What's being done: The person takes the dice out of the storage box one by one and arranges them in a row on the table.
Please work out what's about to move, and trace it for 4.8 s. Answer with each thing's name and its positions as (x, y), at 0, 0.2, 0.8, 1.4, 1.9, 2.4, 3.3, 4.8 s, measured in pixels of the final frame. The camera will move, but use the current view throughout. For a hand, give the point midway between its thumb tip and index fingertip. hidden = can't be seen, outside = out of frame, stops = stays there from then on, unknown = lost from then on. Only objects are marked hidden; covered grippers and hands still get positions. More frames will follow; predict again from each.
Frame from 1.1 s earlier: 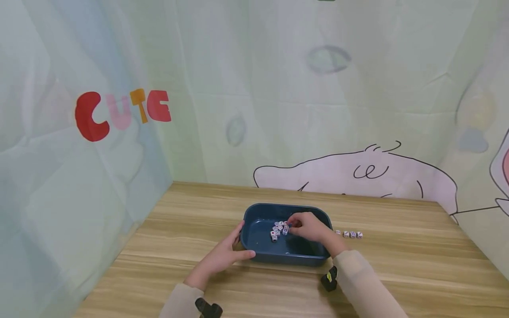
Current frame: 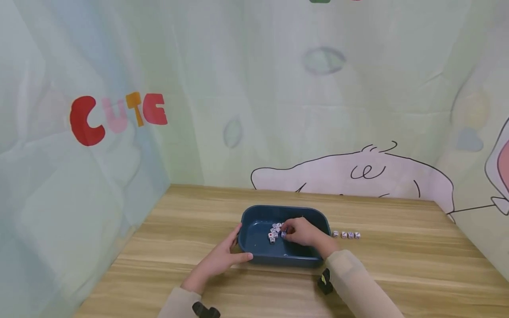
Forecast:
small white die: (284, 234) (285, 236) (286, 236) (300, 227) (337, 217) (362, 222) (367, 233) (365, 236)
right hand: (273, 233) (274, 234) (275, 236) (289, 226) (325, 217) (348, 222) (354, 233) (354, 229)

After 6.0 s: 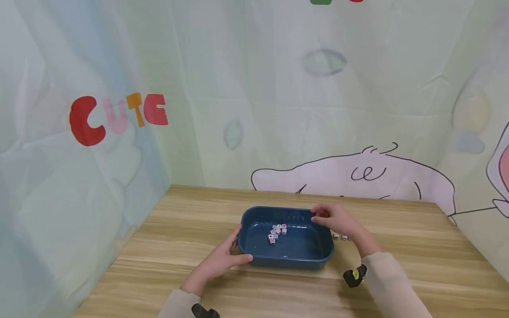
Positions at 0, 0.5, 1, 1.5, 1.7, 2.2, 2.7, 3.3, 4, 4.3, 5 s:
small white die: (284, 231) (284, 231) (284, 231) (284, 231) (284, 232) (284, 231) (285, 233) (298, 224) (350, 214) (366, 219) (375, 234)
right hand: (302, 215) (282, 223) (275, 228) (275, 230) (275, 231) (275, 231) (276, 233) (288, 223) (337, 215) (352, 221) (363, 234)

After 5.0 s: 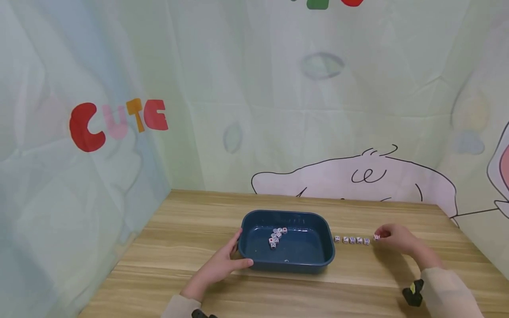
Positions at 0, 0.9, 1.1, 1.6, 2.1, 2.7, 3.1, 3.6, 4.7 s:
right hand: (365, 237) (362, 242) (363, 241) (350, 221) (324, 213) (289, 219) (275, 227) (274, 229) (276, 234)

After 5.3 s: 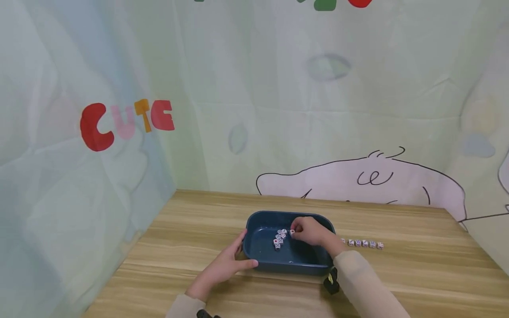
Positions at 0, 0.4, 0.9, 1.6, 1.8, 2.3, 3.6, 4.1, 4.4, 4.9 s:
small white die: (292, 232) (310, 221) (361, 219) (390, 237) (391, 241) (389, 245) hidden (389, 246) stops
right hand: (282, 232) (300, 221) (348, 221) (377, 237) (378, 241) (375, 244) (319, 216) (294, 224) (282, 228) (273, 235)

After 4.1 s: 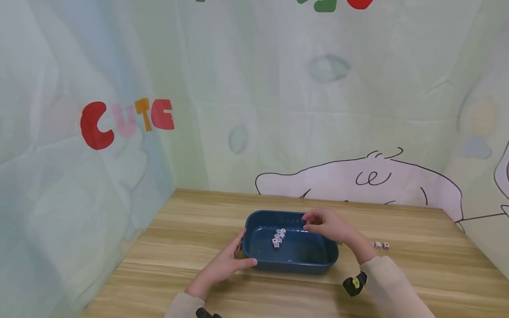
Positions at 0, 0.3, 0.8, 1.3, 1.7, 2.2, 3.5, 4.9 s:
small white die: hidden (280, 239) (280, 239) (280, 239) (280, 240) (280, 240) (300, 230) (385, 234)
right hand: (292, 223) (281, 228) (271, 234) (269, 237) (270, 239) (270, 240) (289, 230) (373, 234)

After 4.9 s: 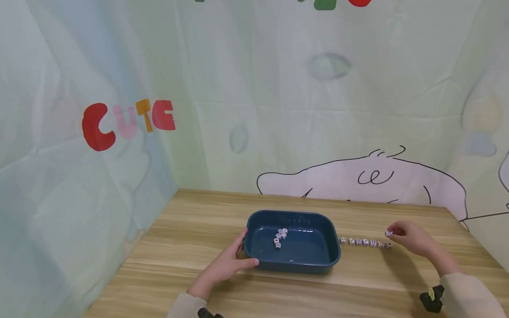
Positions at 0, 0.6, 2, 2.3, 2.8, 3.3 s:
small white die: (388, 233) (399, 242) (398, 246) stops
right hand: (376, 234) (386, 242) (358, 216) (334, 214) (304, 220) (277, 231)

